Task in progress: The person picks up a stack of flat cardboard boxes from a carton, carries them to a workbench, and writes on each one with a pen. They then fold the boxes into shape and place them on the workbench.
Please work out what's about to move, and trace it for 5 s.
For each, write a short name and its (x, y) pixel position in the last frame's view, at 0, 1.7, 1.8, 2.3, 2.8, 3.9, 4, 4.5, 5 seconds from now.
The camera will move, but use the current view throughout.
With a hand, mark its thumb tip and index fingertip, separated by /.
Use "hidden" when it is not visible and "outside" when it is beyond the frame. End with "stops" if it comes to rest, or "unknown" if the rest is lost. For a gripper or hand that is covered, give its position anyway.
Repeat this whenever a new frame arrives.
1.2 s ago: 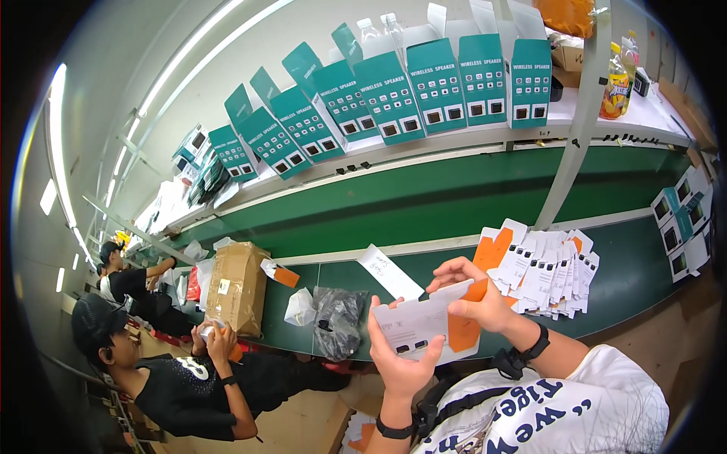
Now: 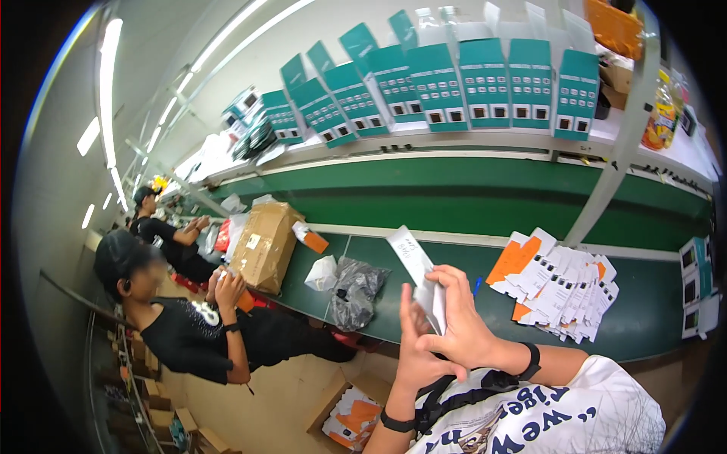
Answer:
white and orange cardboard box: (432, 304) (305, 322) (305, 321) (316, 324) (331, 325) (337, 302) (338, 302) (325, 287) (337, 288)
left hand: (473, 372)/(403, 289) (321, 333)/(300, 320) (321, 332)/(301, 320) (283, 317)/(316, 318) (320, 314)/(321, 307) (358, 330)/(336, 319) (359, 328)/(338, 321) (362, 313)/(326, 314) (363, 319)/(349, 327)
right hand: (407, 352)/(435, 276) (318, 326)/(324, 315) (317, 325)/(324, 317) (327, 291)/(333, 302) (337, 292)/(341, 306) (344, 298)/(354, 282) (343, 296)/(354, 289) (338, 302)/(346, 281) (349, 298)/(351, 266)

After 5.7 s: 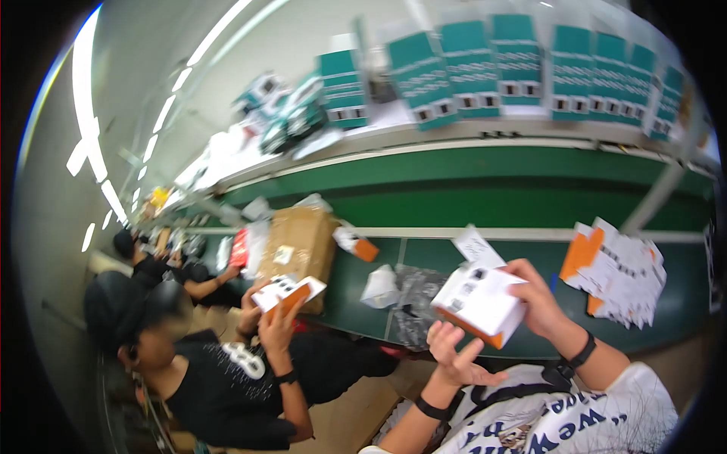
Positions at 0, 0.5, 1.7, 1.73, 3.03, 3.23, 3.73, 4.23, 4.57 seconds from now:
white and orange cardboard box: (479, 302) (437, 306) (467, 305) stops
white and orange cardboard box: hidden hidden (584, 263) (581, 260) (581, 312) (577, 338) (496, 339) (503, 322) (502, 305)
left hand: (510, 365)/(476, 341) (454, 317)/(420, 309) (467, 376)/(457, 372) (470, 376)/(460, 372) (597, 354)/(570, 272) (561, 389)/(537, 275) (488, 368)/(462, 309) (517, 350)/(471, 316) (546, 348)/(523, 313)
right hand: (511, 291)/(504, 275) (523, 310)/(524, 293) (581, 288)/(590, 250) (582, 288)/(590, 250) (592, 343)/(583, 303) (586, 363)/(597, 290) (499, 374)/(529, 304) (517, 350)/(530, 281) (519, 347)/(520, 283)

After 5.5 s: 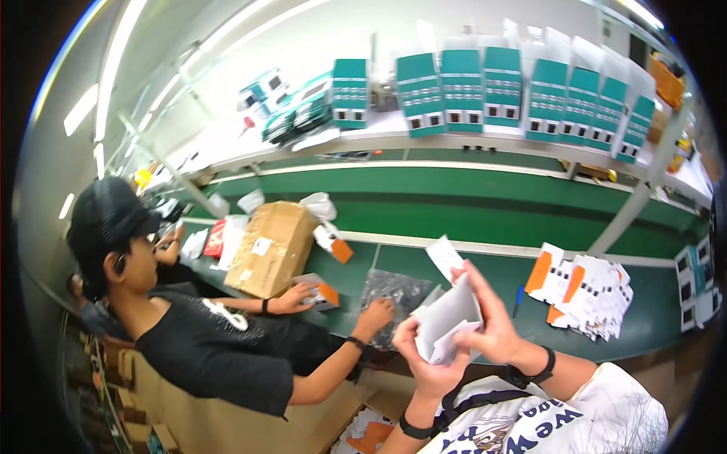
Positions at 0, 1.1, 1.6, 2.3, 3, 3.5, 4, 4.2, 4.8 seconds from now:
white and orange cardboard box: (448, 320) (482, 326) (483, 342) (495, 333) (489, 321) (476, 316) (487, 317) (490, 325) (472, 328)
left hand: (466, 338)/(414, 316) (438, 338)/(450, 338) (440, 343)/(448, 356) (476, 346)/(470, 347) (491, 347)/(475, 346) (496, 340)/(485, 353) (492, 345)/(487, 354) (496, 358)/(491, 358) (474, 342)/(455, 326)
right hand: (454, 337)/(469, 265) (493, 306)/(492, 317) (491, 317)/(493, 331) (499, 326)/(510, 317) (518, 321)/(494, 333) (485, 326)/(479, 294) (490, 322)/(478, 294) (501, 304)/(482, 305) (539, 341)/(544, 326)

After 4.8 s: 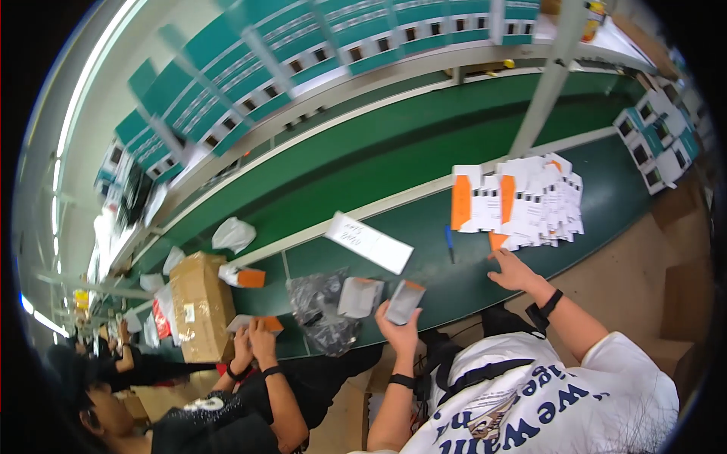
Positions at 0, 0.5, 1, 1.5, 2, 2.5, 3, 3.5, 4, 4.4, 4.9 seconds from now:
white and orange cardboard box: (474, 200) (477, 201) (476, 210) (473, 254) (478, 308) (484, 344) (446, 368) (451, 343) (479, 339) (482, 350) (489, 381)
left hand: (418, 309)/(390, 303) (441, 345)/(434, 345) (481, 335)/(461, 329) (442, 296)/(431, 284) (443, 328)/(433, 311) (484, 357)/(448, 336) (445, 351)/(369, 350) (404, 354)/(405, 335) (481, 346)/(428, 318) (492, 360)/(432, 334) (496, 376)/(461, 381)
right hand: (490, 276)/(489, 257) (477, 237)/(472, 193) (483, 219)/(479, 189) (521, 253)/(518, 220) (540, 294)/(537, 260) (476, 368)/(484, 319) (472, 367)/(481, 347) (470, 347)/(465, 326) (485, 347)/(492, 297) (493, 364)/(495, 308) (521, 357)/(511, 349)

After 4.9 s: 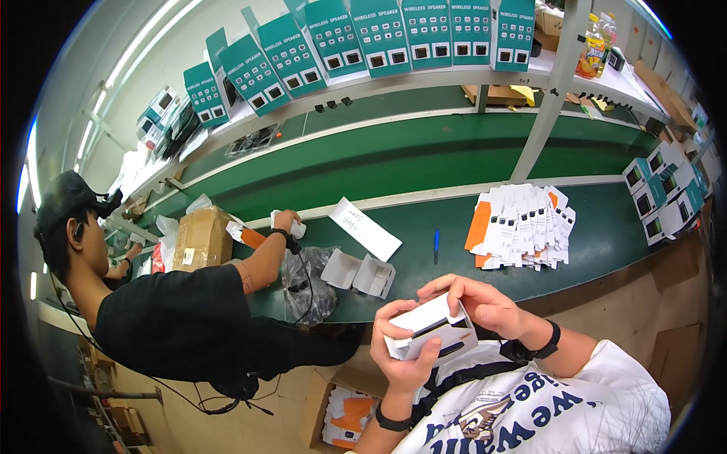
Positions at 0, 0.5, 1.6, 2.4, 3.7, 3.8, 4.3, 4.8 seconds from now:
white and orange cardboard box: (431, 331) (441, 344) (417, 313) (411, 312) (402, 282) stops
white and orange cardboard box: hidden hidden (493, 223) (493, 223) (486, 247) (480, 242) (456, 235) (442, 269)
left hand: (441, 336)/(407, 334) (408, 334)/(412, 333) (440, 324)/(411, 332) (435, 332)/(434, 343) (412, 309)/(385, 310) (427, 306)/(413, 302) (438, 255)/(433, 241) (439, 294)/(415, 263)
right hand: (466, 316)/(460, 312) (457, 306)/(456, 317) (431, 336)/(437, 316) (442, 297)/(418, 276) (496, 247)/(500, 221) (496, 238)/(503, 220) (494, 247)/(500, 210) (445, 291)/(452, 259)

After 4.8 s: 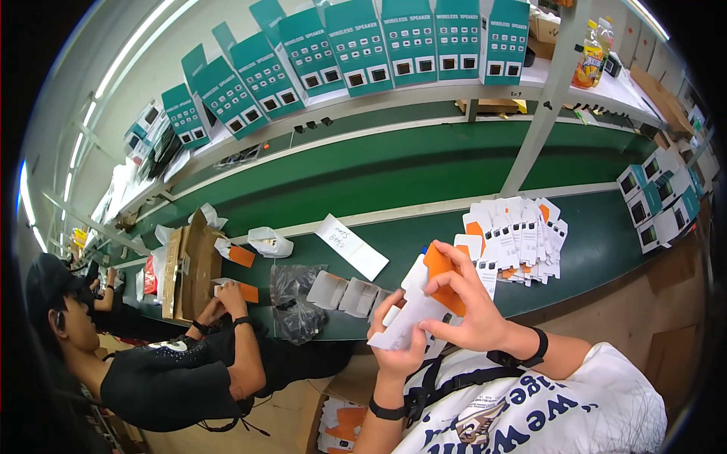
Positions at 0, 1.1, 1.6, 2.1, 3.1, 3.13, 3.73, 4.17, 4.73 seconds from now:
white and orange cardboard box: (423, 300) (405, 293) (416, 309) (415, 301) (433, 338) (435, 339) (426, 322) (426, 320) (415, 315)
left hand: (419, 324)/(395, 294) (422, 329)/(399, 294) (399, 309)/(387, 297) (432, 308)/(379, 288) (401, 325)/(401, 319) (400, 325)/(402, 321) (420, 367)/(412, 339) (468, 353)/(417, 348) (466, 353)/(425, 356)
right hand: (424, 326)/(431, 293) (412, 339)/(403, 319) (422, 310)/(437, 248) (425, 313)/(426, 251) (433, 306)/(438, 311) (433, 307)/(439, 310) (441, 350)/(428, 326) (436, 324)/(420, 293) (428, 325)/(418, 284)

